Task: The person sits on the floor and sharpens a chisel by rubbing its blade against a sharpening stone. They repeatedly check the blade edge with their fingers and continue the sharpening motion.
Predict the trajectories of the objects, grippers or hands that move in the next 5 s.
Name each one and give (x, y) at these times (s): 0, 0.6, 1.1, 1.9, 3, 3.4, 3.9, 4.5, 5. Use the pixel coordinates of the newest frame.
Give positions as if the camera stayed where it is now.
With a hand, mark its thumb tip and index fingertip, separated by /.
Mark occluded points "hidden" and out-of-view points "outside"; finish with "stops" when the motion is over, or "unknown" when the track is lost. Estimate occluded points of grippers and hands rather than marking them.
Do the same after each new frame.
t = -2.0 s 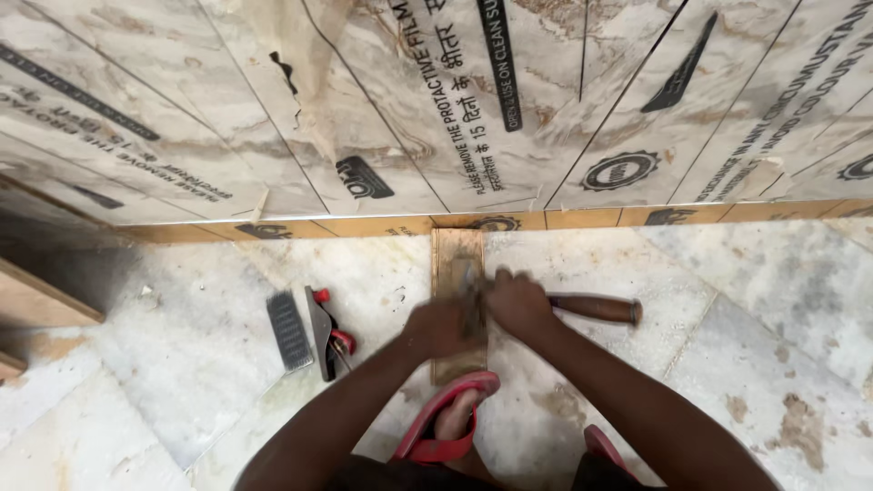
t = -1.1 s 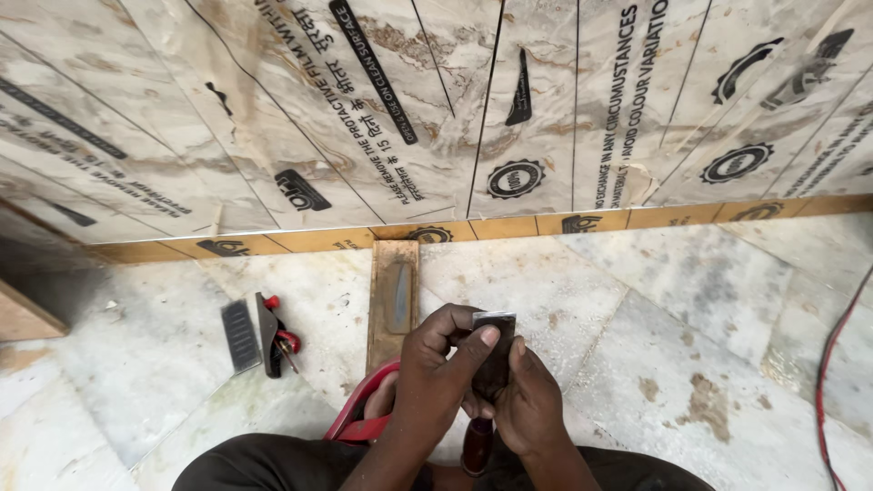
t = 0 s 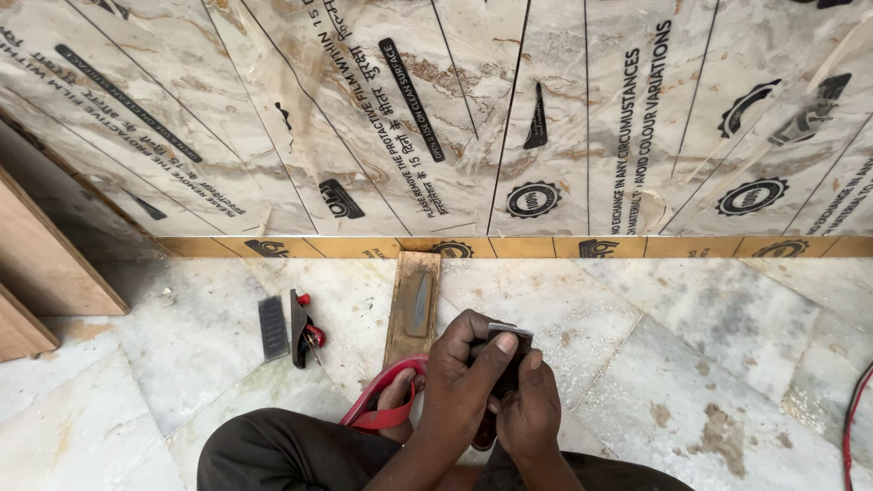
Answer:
wooden-handled chisel: (501, 386) (505, 385) (512, 378) (558, 388) (566, 400) (567, 402) (540, 370) (514, 323) (515, 311)
left hand: (506, 335)/(505, 345) (508, 345)/(516, 344) (492, 349)/(512, 352) (461, 344)/(520, 353) (454, 332)/(507, 343) (458, 333)/(511, 348) (461, 337)/(489, 334) (408, 340)/(427, 321) (429, 326)/(435, 294)
right hand: (543, 352)/(492, 354) (544, 362)/(495, 364) (540, 373)/(499, 347) (481, 378)/(522, 338) (478, 376)/(521, 345) (475, 377)/(523, 348) (495, 341)/(514, 322) (445, 316)/(446, 305) (448, 321)/(448, 308)

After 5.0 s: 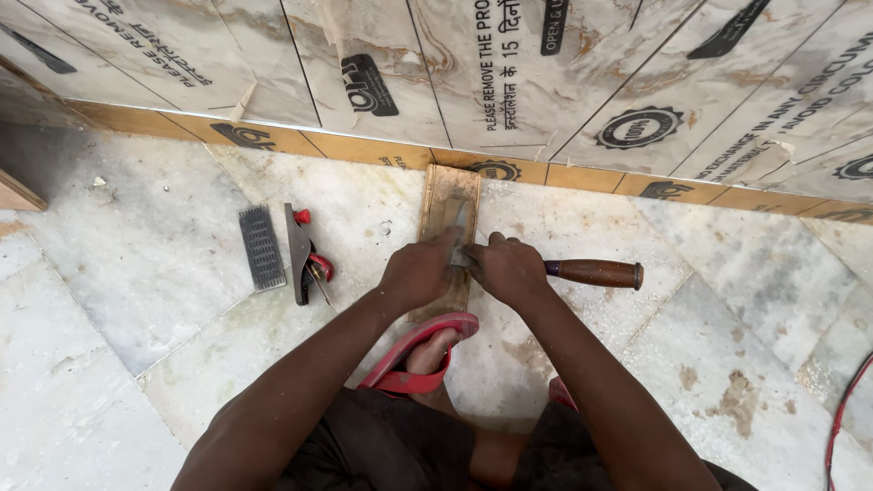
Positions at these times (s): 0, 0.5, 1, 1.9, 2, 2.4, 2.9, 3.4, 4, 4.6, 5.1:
wooden-handled chisel: (550, 267) (548, 262) (550, 245) (545, 269) (546, 278) (543, 286) (543, 240) (542, 252) (543, 265) (540, 278) (544, 272)
left hand: (446, 272)/(456, 235) (444, 287)/(455, 234) (449, 275)/(449, 259) (467, 284)/(458, 252) (465, 279)/(456, 240) (460, 279)/(457, 236) (466, 277)/(450, 256) (465, 272)/(460, 228) (463, 275)/(459, 218) (461, 271)/(459, 219) (463, 279)/(459, 239)
right hand: (468, 269)/(468, 252) (470, 266)/(476, 254) (474, 252)/(479, 247) (479, 255)/(477, 245) (480, 253)/(474, 237) (481, 255)/(472, 234) (482, 247)/(483, 239) (481, 245)/(482, 236) (480, 242)/(479, 227) stops

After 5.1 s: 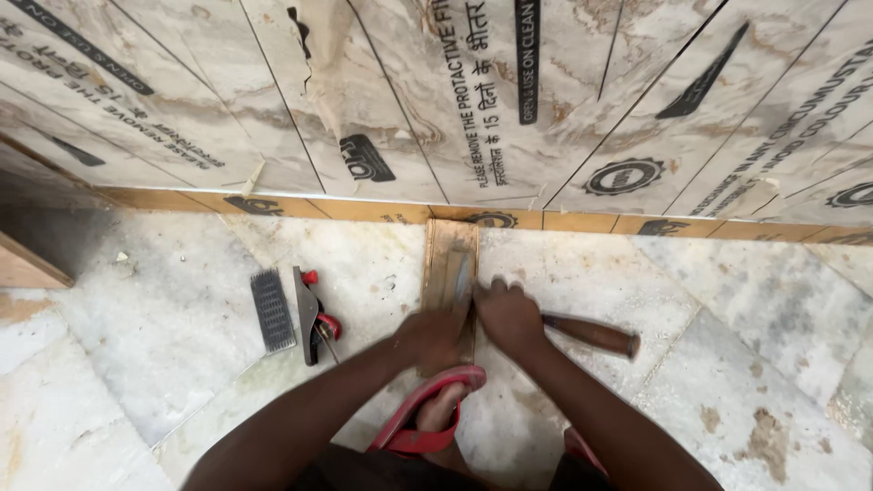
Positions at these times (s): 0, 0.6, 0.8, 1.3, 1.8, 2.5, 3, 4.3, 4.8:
wooden-handled chisel: (550, 321) (546, 309) (547, 307) (547, 297) (548, 331) (552, 318) (549, 329) (548, 305) (548, 318)
left hand: (470, 332)/(463, 291) (478, 320)/(471, 293) (474, 322)/(465, 274) (473, 329)/(466, 273) (472, 337)/(465, 283) (484, 333)/(471, 293) (474, 338)/(463, 277) (481, 348)/(459, 273) (487, 360)/(463, 283)

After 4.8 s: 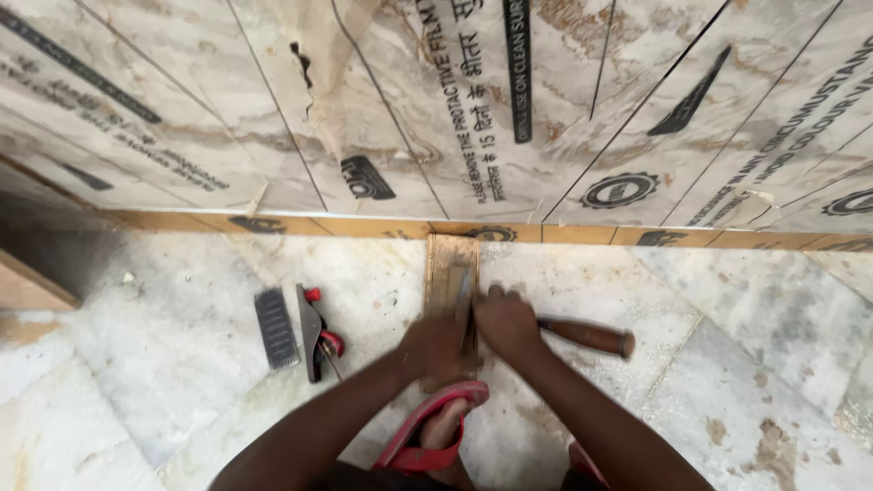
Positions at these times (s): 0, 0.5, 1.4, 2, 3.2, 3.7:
wooden-handled chisel: (546, 323) (547, 339) (543, 311) (573, 397) outside outside
left hand: (487, 367)/(462, 291) (489, 363)/(463, 289) (485, 350)/(462, 283) (487, 406)/(450, 332) outside outside
right hand: (487, 310)/(485, 300) (483, 312)/(480, 298) (485, 305)/(485, 295) (538, 365)/(512, 352) outside/(566, 490) outside

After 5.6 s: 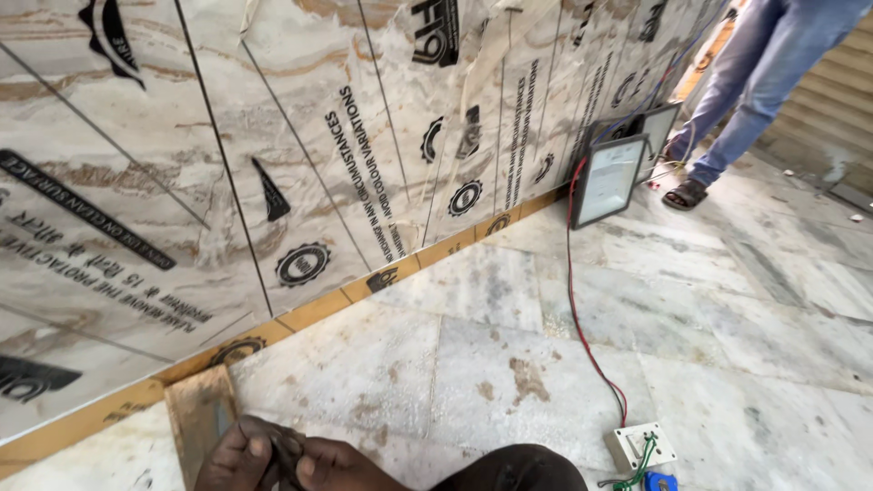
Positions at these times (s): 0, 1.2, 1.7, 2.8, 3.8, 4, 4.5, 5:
wooden-handled chisel: (282, 464) hidden (303, 421) (312, 396) (299, 384) (320, 409) (301, 386) (296, 382)

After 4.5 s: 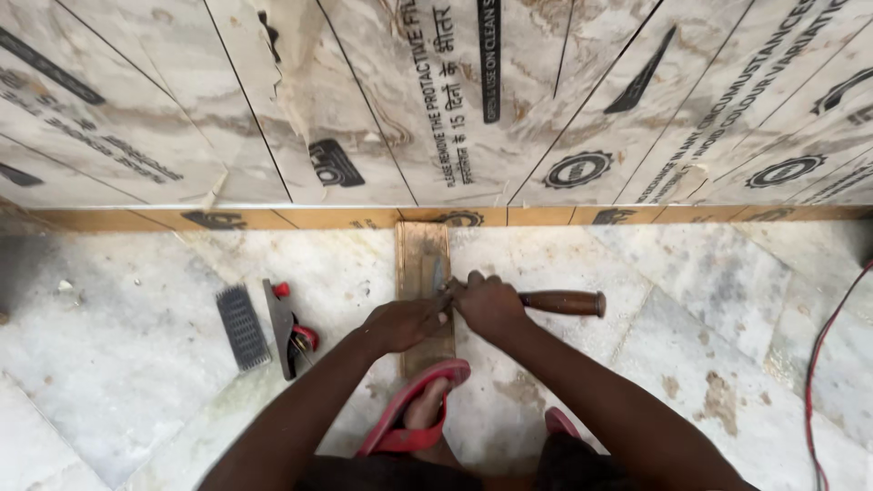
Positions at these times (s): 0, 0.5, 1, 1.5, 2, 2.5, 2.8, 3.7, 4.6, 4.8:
wooden-handled chisel: (525, 299) (522, 291) (532, 335) (529, 318) (523, 303) (532, 333) (527, 316) (530, 339) (528, 319) (526, 320)
left hand: (445, 329)/(449, 303) (446, 326)/(447, 302) (448, 348)/(451, 307) (445, 334)/(450, 306) (451, 325)/(452, 300) (450, 346)/(452, 325) (456, 330)/(449, 326) stops
right hand: (468, 311)/(462, 296) (470, 311)/(467, 299) (466, 312)/(458, 297) (466, 314)/(459, 299) (464, 315)/(459, 300) (461, 328)/(455, 311) (459, 326)/(458, 310) stops

